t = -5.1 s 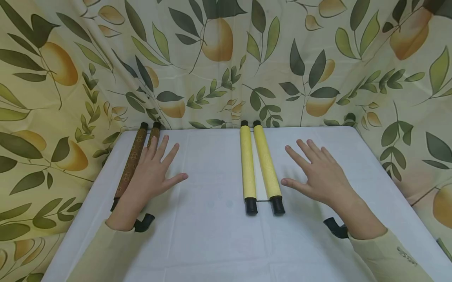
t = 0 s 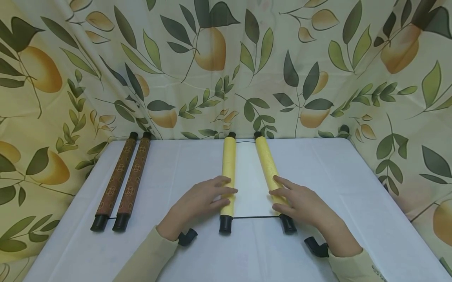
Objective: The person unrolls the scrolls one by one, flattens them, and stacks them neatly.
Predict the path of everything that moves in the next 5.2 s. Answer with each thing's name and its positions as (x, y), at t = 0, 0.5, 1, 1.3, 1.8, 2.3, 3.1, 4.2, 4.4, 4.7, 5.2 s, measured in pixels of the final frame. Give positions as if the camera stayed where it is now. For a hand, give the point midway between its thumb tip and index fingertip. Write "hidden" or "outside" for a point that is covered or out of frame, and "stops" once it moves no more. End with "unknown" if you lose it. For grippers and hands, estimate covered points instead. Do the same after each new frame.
left hand: (240, 198) (236, 197) (233, 200) (233, 198) (229, 198) (227, 194) (224, 193) (218, 192) (215, 193) (214, 192) (211, 192)
right hand: (280, 201) (284, 200) (287, 200) (286, 201) (290, 201) (292, 199) (299, 198) (306, 198) stops

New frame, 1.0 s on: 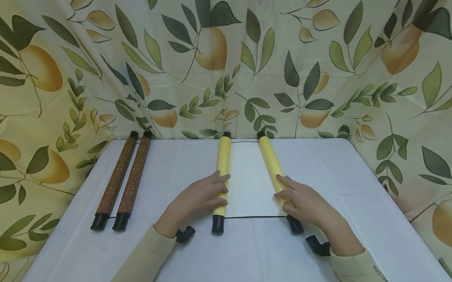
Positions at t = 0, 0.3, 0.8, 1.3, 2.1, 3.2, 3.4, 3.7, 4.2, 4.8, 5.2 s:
left hand: (234, 200) (234, 197) (230, 198) (227, 194) (224, 193) (218, 192) (216, 192) (214, 192) (211, 192) (206, 192) (205, 190)
right hand: (287, 200) (286, 201) (291, 201) (292, 199) (299, 198) (306, 198) (305, 197) (306, 197) (308, 195) (310, 194) (313, 190)

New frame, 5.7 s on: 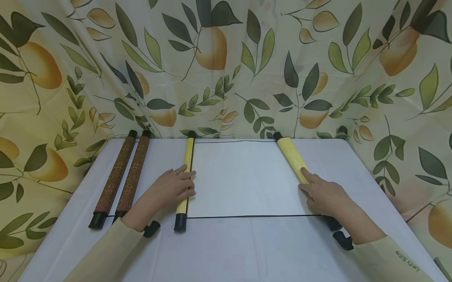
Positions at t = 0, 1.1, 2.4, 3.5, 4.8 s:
left hand: (202, 192) (198, 192) (190, 191) (179, 189) (120, 181)
right hand: (312, 191) (317, 188) (324, 188) (312, 182) (146, 184)

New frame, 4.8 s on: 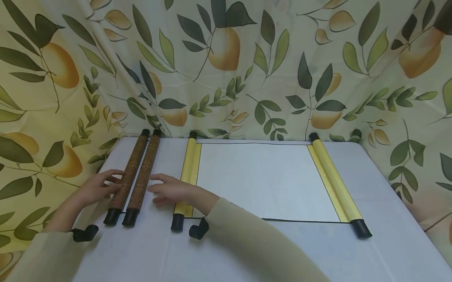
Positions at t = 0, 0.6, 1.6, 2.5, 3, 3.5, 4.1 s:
brown patterned scroll: (137, 174) (141, 177) (176, 170) (223, 168) (238, 160) (240, 164) (241, 164)
left hand: (132, 180) (139, 175) (182, 166) (228, 159) (244, 157) stops
right hand: (157, 183) (149, 180) (183, 177) (232, 175) (247, 168) (253, 168) (255, 167)

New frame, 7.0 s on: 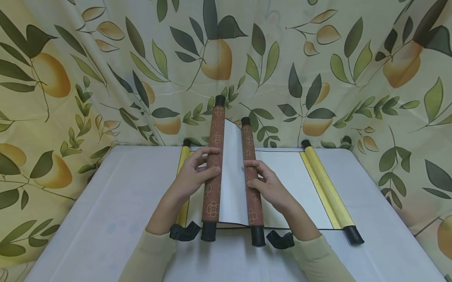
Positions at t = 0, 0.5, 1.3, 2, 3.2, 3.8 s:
left hand: (228, 160) (226, 159) (224, 158) (221, 157) (217, 155) (215, 154)

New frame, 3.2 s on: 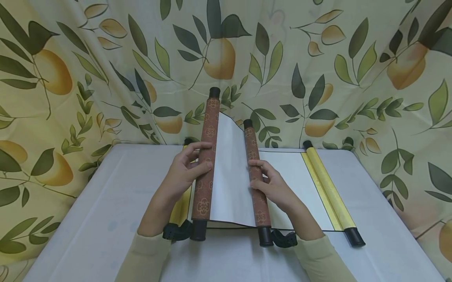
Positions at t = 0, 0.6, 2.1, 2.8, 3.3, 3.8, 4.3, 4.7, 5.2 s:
brown patterned scroll: (232, 169) (231, 169) (226, 167) (223, 166) (219, 164) (219, 169) (223, 177) (225, 180) (226, 184)
left hand: (219, 155) (217, 154) (207, 149) (201, 146) (192, 144) (191, 149) (191, 168) (192, 174) (191, 177)
right hand: (258, 173) (258, 174) (258, 173) (258, 173) (262, 172) (267, 175) (277, 175) (281, 175) (284, 176)

